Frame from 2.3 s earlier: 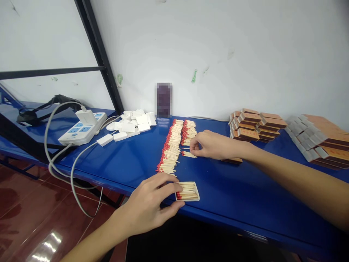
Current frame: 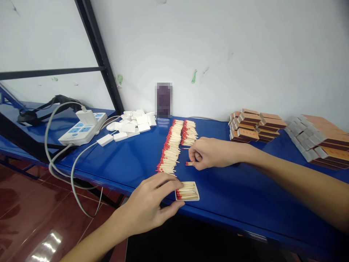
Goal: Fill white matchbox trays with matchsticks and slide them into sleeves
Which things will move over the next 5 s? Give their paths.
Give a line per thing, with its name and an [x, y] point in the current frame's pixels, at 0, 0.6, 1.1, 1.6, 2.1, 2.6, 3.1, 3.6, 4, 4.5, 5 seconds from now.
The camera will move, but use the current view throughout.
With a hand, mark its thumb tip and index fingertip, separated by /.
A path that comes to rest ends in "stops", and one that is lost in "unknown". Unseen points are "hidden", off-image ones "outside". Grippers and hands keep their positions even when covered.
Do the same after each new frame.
orange matchbox sleeve: [231, 160] [231, 160] [231, 158] [230, 157] [230, 156] [210, 198] [204, 187] [189, 204] [311, 151] [345, 149] [338, 149]
small bunch of matchsticks: [191, 164] [184, 188] [186, 188] [187, 188] [187, 188] [186, 188] [186, 188] hidden hidden hidden hidden
left hand: [181, 201]/[184, 189] [181, 200]/[183, 187] [181, 200]/[182, 188] [180, 199]/[182, 195] [182, 201]/[185, 188] [183, 201]/[186, 185] [181, 201]/[184, 180] [187, 226]/[184, 177] [184, 211]/[183, 179] [182, 203]/[182, 181] [180, 201]/[180, 182]
right hand: [196, 166]/[200, 166] [188, 193]/[193, 193] [197, 181]/[199, 186] [199, 185]/[196, 189] [226, 157]/[216, 147] [214, 207]/[204, 189] [207, 199]/[199, 182] [192, 214]/[184, 200] [310, 165]/[304, 150] outside/[342, 149] [343, 156]/[343, 149]

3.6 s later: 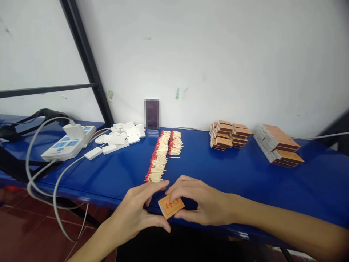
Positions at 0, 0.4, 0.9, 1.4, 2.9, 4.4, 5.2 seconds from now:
orange matchbox sleeve: [171, 206] [269, 155] [296, 151] [293, 151] [288, 154] stops
white matchbox tray: hidden hidden hidden hidden [128, 134] [179, 201] [182, 209]
left hand: [173, 231]/[170, 184] [171, 217]/[169, 186] [170, 210]/[169, 188] [168, 208]/[168, 189] [133, 138]/[132, 127] [177, 210]/[177, 191] [180, 218]/[181, 197]
right hand: [178, 219]/[171, 206] [268, 166]/[262, 154] [300, 156]/[292, 152] [294, 157]/[294, 151] [201, 155]/[199, 154] [179, 149]/[178, 149] [178, 156]/[179, 160]

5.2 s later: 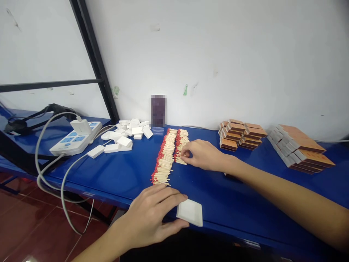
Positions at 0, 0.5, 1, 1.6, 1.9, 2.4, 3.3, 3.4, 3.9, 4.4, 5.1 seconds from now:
right hand: [185, 156]/[186, 160] [183, 161]/[182, 159] [190, 159]/[186, 161] [196, 157]/[191, 160] [195, 150]/[186, 151] [196, 153]/[191, 153] [193, 150]/[189, 152] [193, 150]/[189, 152] [192, 153]/[188, 155] [185, 164]/[187, 161] [186, 159]/[192, 162]

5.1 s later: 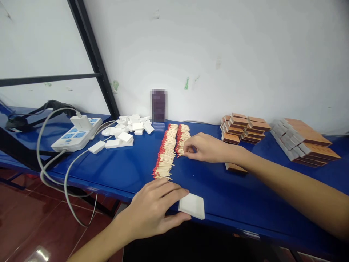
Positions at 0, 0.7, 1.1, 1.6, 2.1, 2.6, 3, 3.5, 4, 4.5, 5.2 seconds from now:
right hand: [188, 154]/[193, 156] [188, 158]/[189, 161] [189, 159]/[191, 163] [192, 163]/[193, 166] [190, 163]/[193, 165] [187, 156]/[187, 159] [191, 158]/[193, 161] [190, 159]/[191, 162] [191, 157]/[191, 160] [192, 153]/[191, 158] [190, 156]/[191, 159]

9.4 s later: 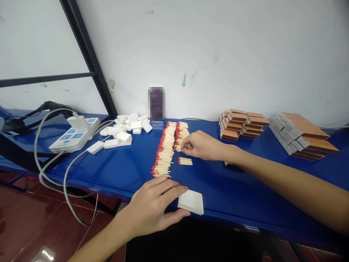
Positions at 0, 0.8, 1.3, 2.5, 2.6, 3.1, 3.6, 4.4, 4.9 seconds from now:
white matchbox tray: [191, 202] [191, 202] [191, 202] [187, 190] [187, 190] [186, 189] [183, 184] [184, 189] [181, 181]
small bunch of matchsticks: [185, 161] [185, 161] [185, 161] [185, 160] [185, 161] [186, 162] [185, 173] [184, 188] [182, 181]
left hand: [189, 211]/[189, 190] [189, 211]/[188, 191] [188, 210]/[188, 191] [184, 199]/[183, 182] [184, 198]/[183, 182] [184, 197]/[183, 181] [180, 191]/[178, 170] [181, 198]/[177, 193] [177, 191]/[183, 177]
right hand: [188, 150]/[189, 156] [189, 157]/[190, 160] [180, 148]/[177, 147] [189, 164]/[190, 162] [190, 164]/[190, 162] [191, 166]/[192, 164] [190, 180]/[190, 176] [188, 172]/[187, 176] [201, 164]/[196, 168]

